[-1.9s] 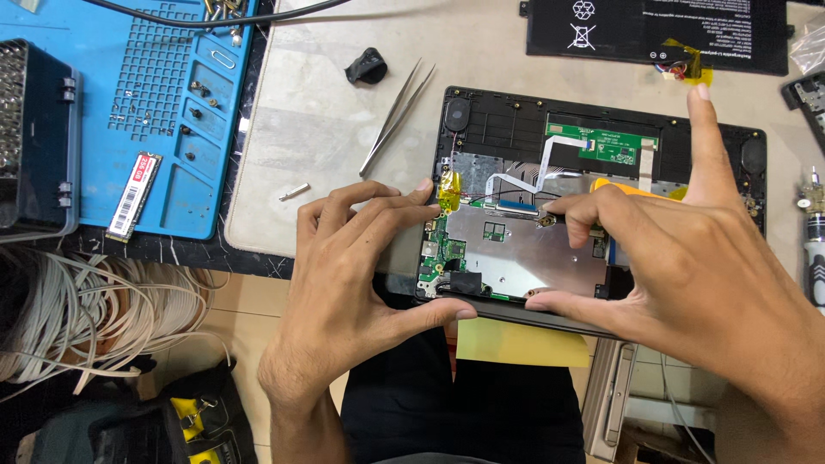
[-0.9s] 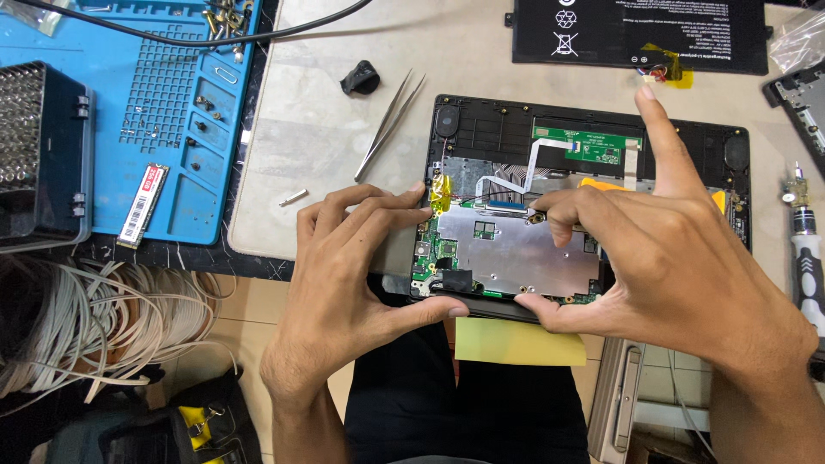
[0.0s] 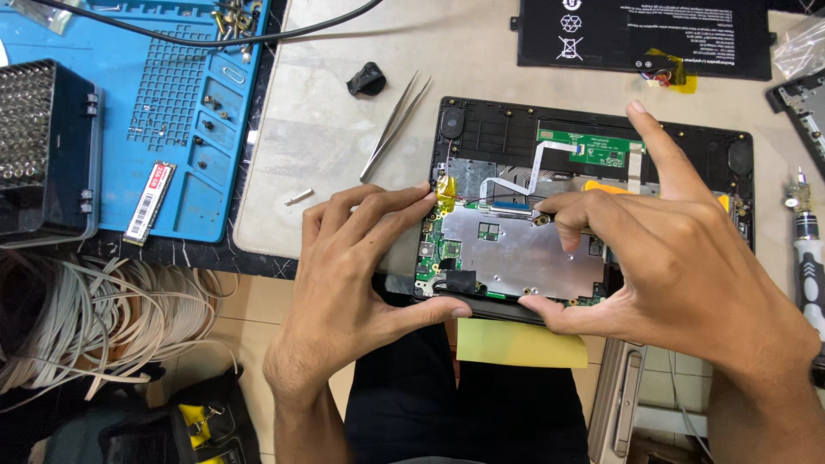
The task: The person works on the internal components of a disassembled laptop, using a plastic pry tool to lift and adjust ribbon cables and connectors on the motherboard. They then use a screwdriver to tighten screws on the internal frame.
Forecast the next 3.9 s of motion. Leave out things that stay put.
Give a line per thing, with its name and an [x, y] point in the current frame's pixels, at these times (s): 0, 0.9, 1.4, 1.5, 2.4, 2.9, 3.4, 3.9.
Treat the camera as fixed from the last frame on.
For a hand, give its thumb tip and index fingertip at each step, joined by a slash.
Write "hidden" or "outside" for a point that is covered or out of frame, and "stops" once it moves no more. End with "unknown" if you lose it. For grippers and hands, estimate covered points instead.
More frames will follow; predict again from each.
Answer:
left hand: [470, 311]/[435, 201] [469, 314]/[433, 220] [467, 313]/[436, 213] [466, 314]/[436, 211] [469, 305]/[442, 210] [467, 298]/[446, 210] stops
right hand: [518, 293]/[571, 235] [522, 295]/[553, 216] [522, 299]/[570, 236] [523, 298]/[565, 230] [526, 302]/[590, 227] [557, 255]/[584, 212] [591, 229]/[583, 220] [622, 331]/[611, 306]

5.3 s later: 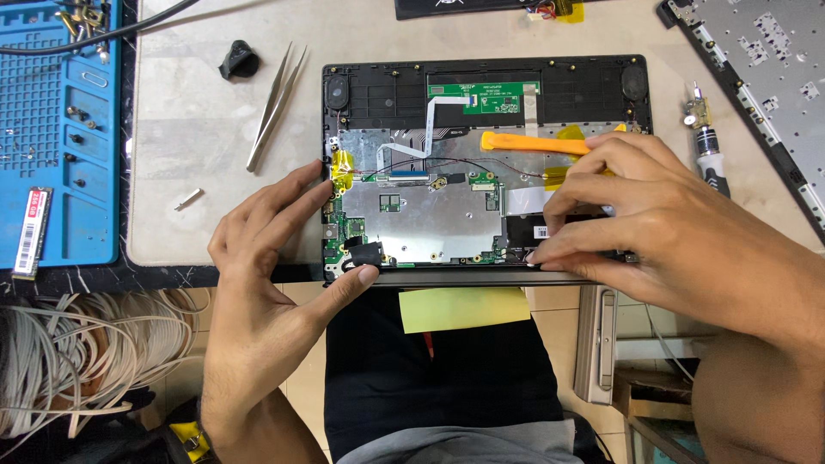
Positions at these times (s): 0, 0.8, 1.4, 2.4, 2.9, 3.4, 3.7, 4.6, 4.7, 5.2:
left hand: [373, 275]/[337, 186] [372, 272]/[339, 185] [375, 273]/[336, 184] [371, 276]/[329, 186] [371, 282]/[327, 181] [369, 284]/[329, 182] [371, 283]/[330, 188] [371, 281]/[328, 190] [370, 280]/[324, 194] [362, 275]/[316, 229]
right hand: [558, 275]/[541, 262] [490, 279]/[461, 168] [505, 288]/[476, 198] [440, 278]/[421, 161] [445, 268]/[417, 165] [444, 263]/[416, 165] [446, 261]/[424, 168] [447, 270]/[428, 173] stops

